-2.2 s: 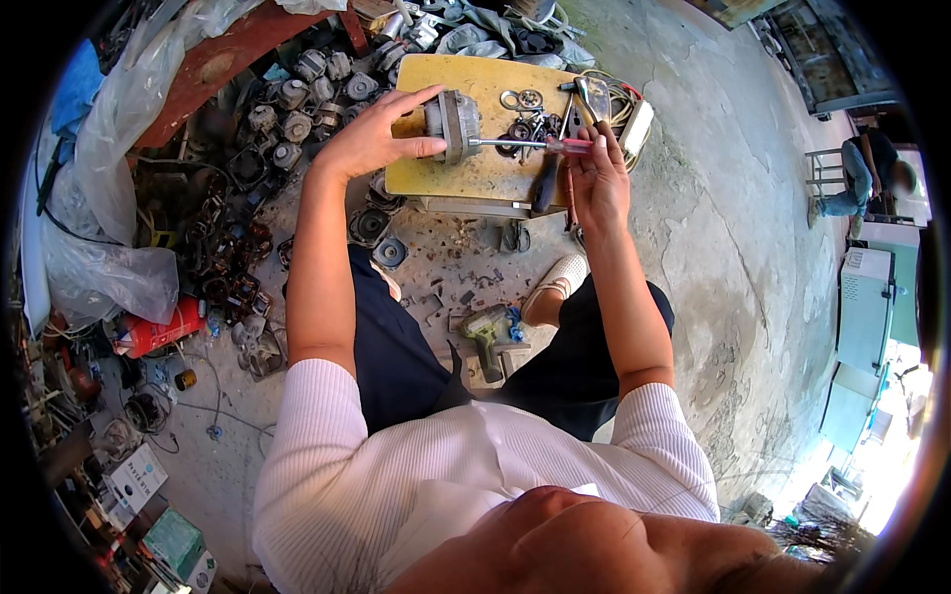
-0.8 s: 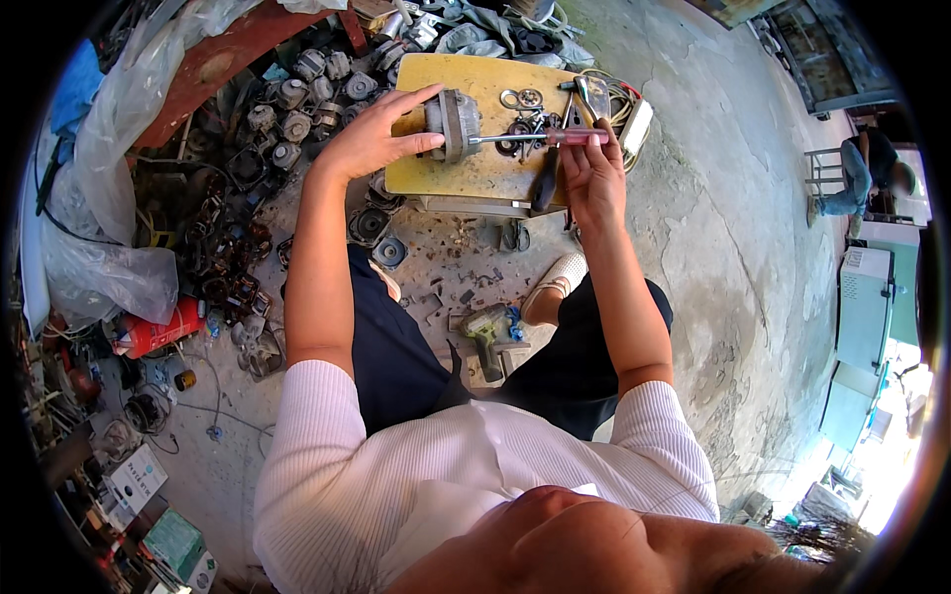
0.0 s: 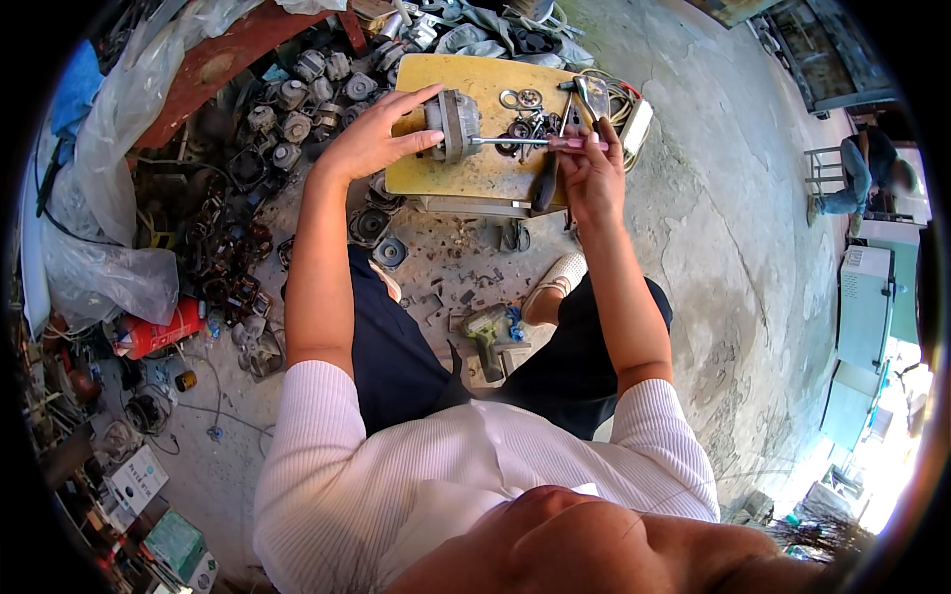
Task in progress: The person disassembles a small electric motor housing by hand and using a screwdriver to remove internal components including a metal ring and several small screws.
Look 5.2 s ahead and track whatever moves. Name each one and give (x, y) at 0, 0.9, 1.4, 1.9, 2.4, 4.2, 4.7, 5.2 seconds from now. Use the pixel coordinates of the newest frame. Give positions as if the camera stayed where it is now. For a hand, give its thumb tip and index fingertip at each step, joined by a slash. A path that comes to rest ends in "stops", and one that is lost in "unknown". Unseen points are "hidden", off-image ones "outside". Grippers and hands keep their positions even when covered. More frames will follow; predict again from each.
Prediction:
left hand: (443, 138)/(442, 86) (424, 154)/(422, 140) stops
right hand: (599, 132)/(597, 121) (470, 148)/(475, 145) stops

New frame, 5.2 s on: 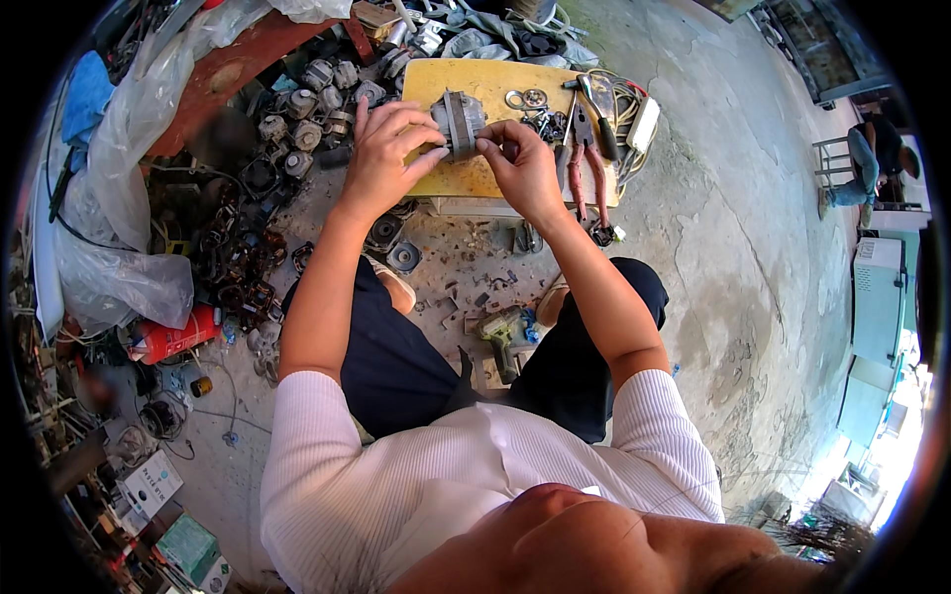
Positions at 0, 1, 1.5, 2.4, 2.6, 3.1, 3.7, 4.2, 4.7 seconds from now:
long thin metal bolt: hidden (477, 144) (492, 136) (497, 141) (498, 141) (506, 147) stops
left hand: (433, 152)/(435, 142) (445, 164)/(439, 151) (450, 143)/(449, 131) (476, 146)/(476, 135) (479, 145)/(481, 134) (492, 155)/(492, 142) (494, 141)/(490, 130) (491, 150)/(490, 138) (489, 153)/(489, 141)
right hand: (480, 144)/(484, 141) (482, 147)/(491, 138) (500, 138)/(505, 132) (513, 151)/(516, 145) (516, 151)/(519, 146) (522, 151)/(523, 147) (517, 158)/(523, 145) (521, 150)/(521, 149) (519, 150)/(522, 141)

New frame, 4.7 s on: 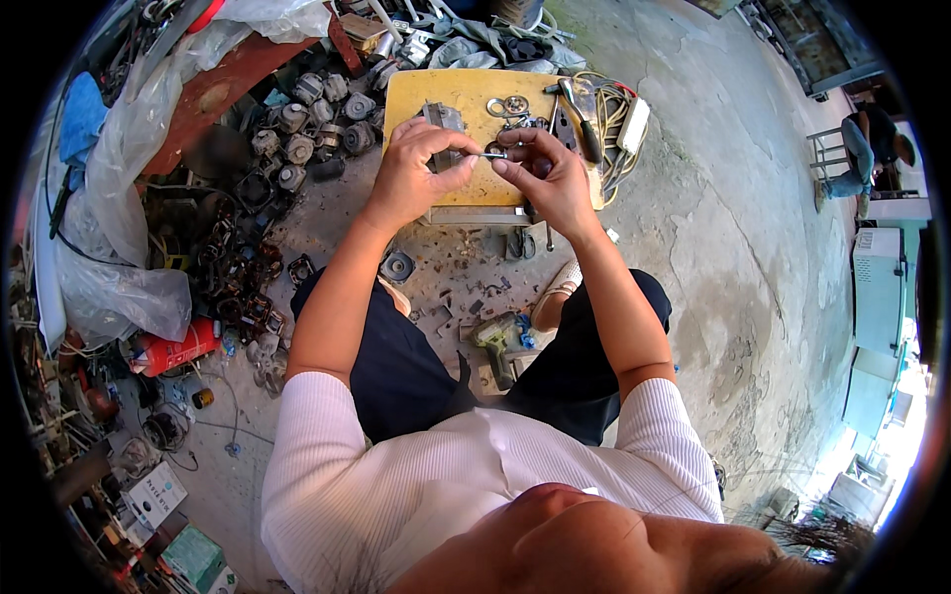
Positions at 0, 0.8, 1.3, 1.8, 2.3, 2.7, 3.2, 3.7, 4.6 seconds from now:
small grey electric motor: (440, 125) (440, 125) (440, 125) (438, 135) (440, 135) (443, 130) (441, 114) (445, 134) (440, 148)
red-handled screwdriver: (541, 166) hidden hidden (565, 161) (537, 130) (486, 142) (538, 104) (520, 117) (522, 124)
left hand: (469, 163)/(468, 150) (469, 163)/(468, 150) (470, 156)/(467, 128) (444, 174)/(414, 96) (445, 166)/(420, 99) (449, 161)/(424, 95) (443, 145)/(432, 81) (436, 158)/(428, 104) (442, 185)/(424, 111)
right hand: (498, 158)/(501, 148) (498, 161)/(498, 160) (517, 156)/(520, 161) (571, 122)/(556, 118) (594, 113)/(554, 120) (548, 121)/(518, 139) (585, 114)/(575, 121) (578, 118)/(565, 126) (582, 116)/(562, 134)

